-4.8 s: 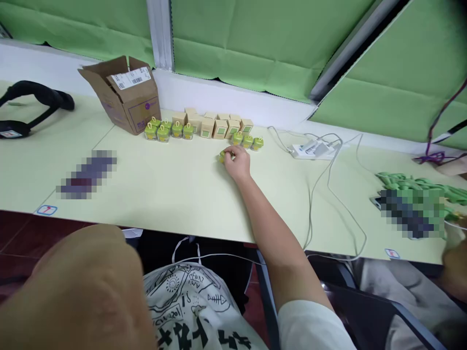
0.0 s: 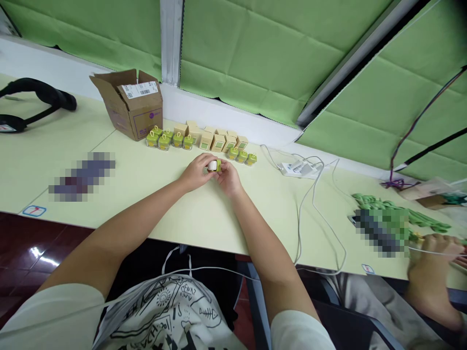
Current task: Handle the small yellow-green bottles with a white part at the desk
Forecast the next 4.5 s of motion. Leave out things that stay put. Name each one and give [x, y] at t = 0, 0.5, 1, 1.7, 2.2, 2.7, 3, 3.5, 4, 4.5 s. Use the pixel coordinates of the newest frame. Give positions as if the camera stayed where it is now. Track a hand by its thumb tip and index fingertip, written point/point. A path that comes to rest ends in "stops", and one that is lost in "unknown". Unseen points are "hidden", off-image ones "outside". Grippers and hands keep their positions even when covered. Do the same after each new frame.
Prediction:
white egg-shaped insert: [213, 165] [213, 163] [213, 162] [213, 163] [211, 164] [212, 165] [213, 164] [214, 165] [212, 162] [203, 152]
left hand: [213, 172]/[219, 159] [214, 170]/[218, 153] [216, 166]/[215, 156] [213, 167]/[217, 156] [213, 169]/[218, 153] [213, 167]/[218, 157] [213, 167]/[218, 160] [215, 167]/[220, 162] [215, 165]/[216, 155] [203, 149]/[201, 143]
right hand: [219, 165]/[218, 161] [215, 163]/[218, 157] [215, 163]/[219, 156] [217, 164]/[218, 157] [214, 164]/[217, 158] [214, 164]/[216, 159] [215, 163]/[216, 159] [216, 163]/[215, 159] [218, 162]/[214, 155] [223, 156]/[222, 155]

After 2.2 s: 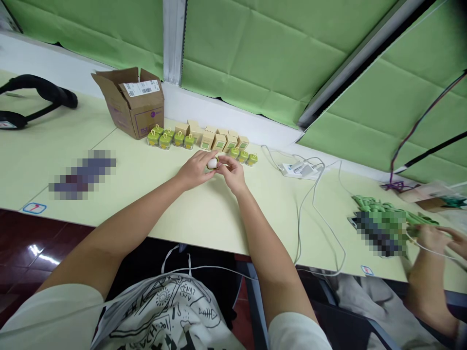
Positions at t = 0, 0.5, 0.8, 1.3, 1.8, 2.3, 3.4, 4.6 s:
yellow-green bottle cap: [217, 161] hidden hidden hidden [219, 163] [222, 164] [227, 166] [218, 168]
white egg-shaped insert: [212, 163] [213, 164] [213, 164] [215, 164] [213, 162] [204, 151] [208, 171] hidden
left hand: [214, 169]/[220, 153] [214, 167]/[219, 156] [214, 166]/[219, 159] [216, 167]/[221, 162] [216, 165]/[217, 155] [204, 148]/[202, 142] [208, 176]/[215, 164] [218, 175]/[224, 160]
right hand: [215, 163]/[218, 158] [215, 163]/[217, 159] [216, 162]/[216, 158] [217, 163]/[216, 158] [219, 162]/[215, 155] [225, 156]/[223, 155] [229, 156]/[228, 161] [221, 157]/[217, 162]

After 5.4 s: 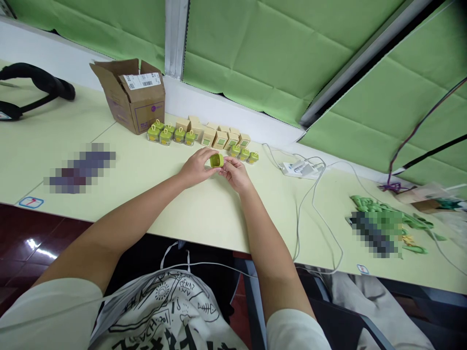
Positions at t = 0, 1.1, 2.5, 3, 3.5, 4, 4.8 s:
left hand: [218, 168]/[220, 154] [218, 167]/[219, 153] [216, 166]/[214, 161] [211, 161]/[214, 161] [213, 162]/[214, 163] [211, 157]/[210, 158] [196, 155]/[197, 156]

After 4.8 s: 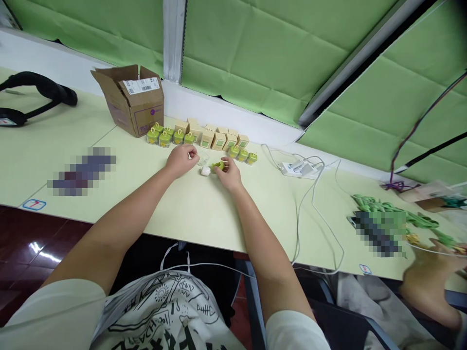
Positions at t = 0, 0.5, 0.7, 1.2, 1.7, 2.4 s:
left hand: [195, 157]/[196, 158] [193, 163]/[194, 166] [191, 158]/[195, 158] [228, 181]/[236, 177] [284, 294]/[275, 264] [193, 158]/[193, 159]
right hand: [215, 166]/[220, 161] [216, 167]/[217, 165] [219, 165]/[219, 163] [214, 164]/[212, 156] [190, 176]/[179, 168] [225, 162]/[221, 162]

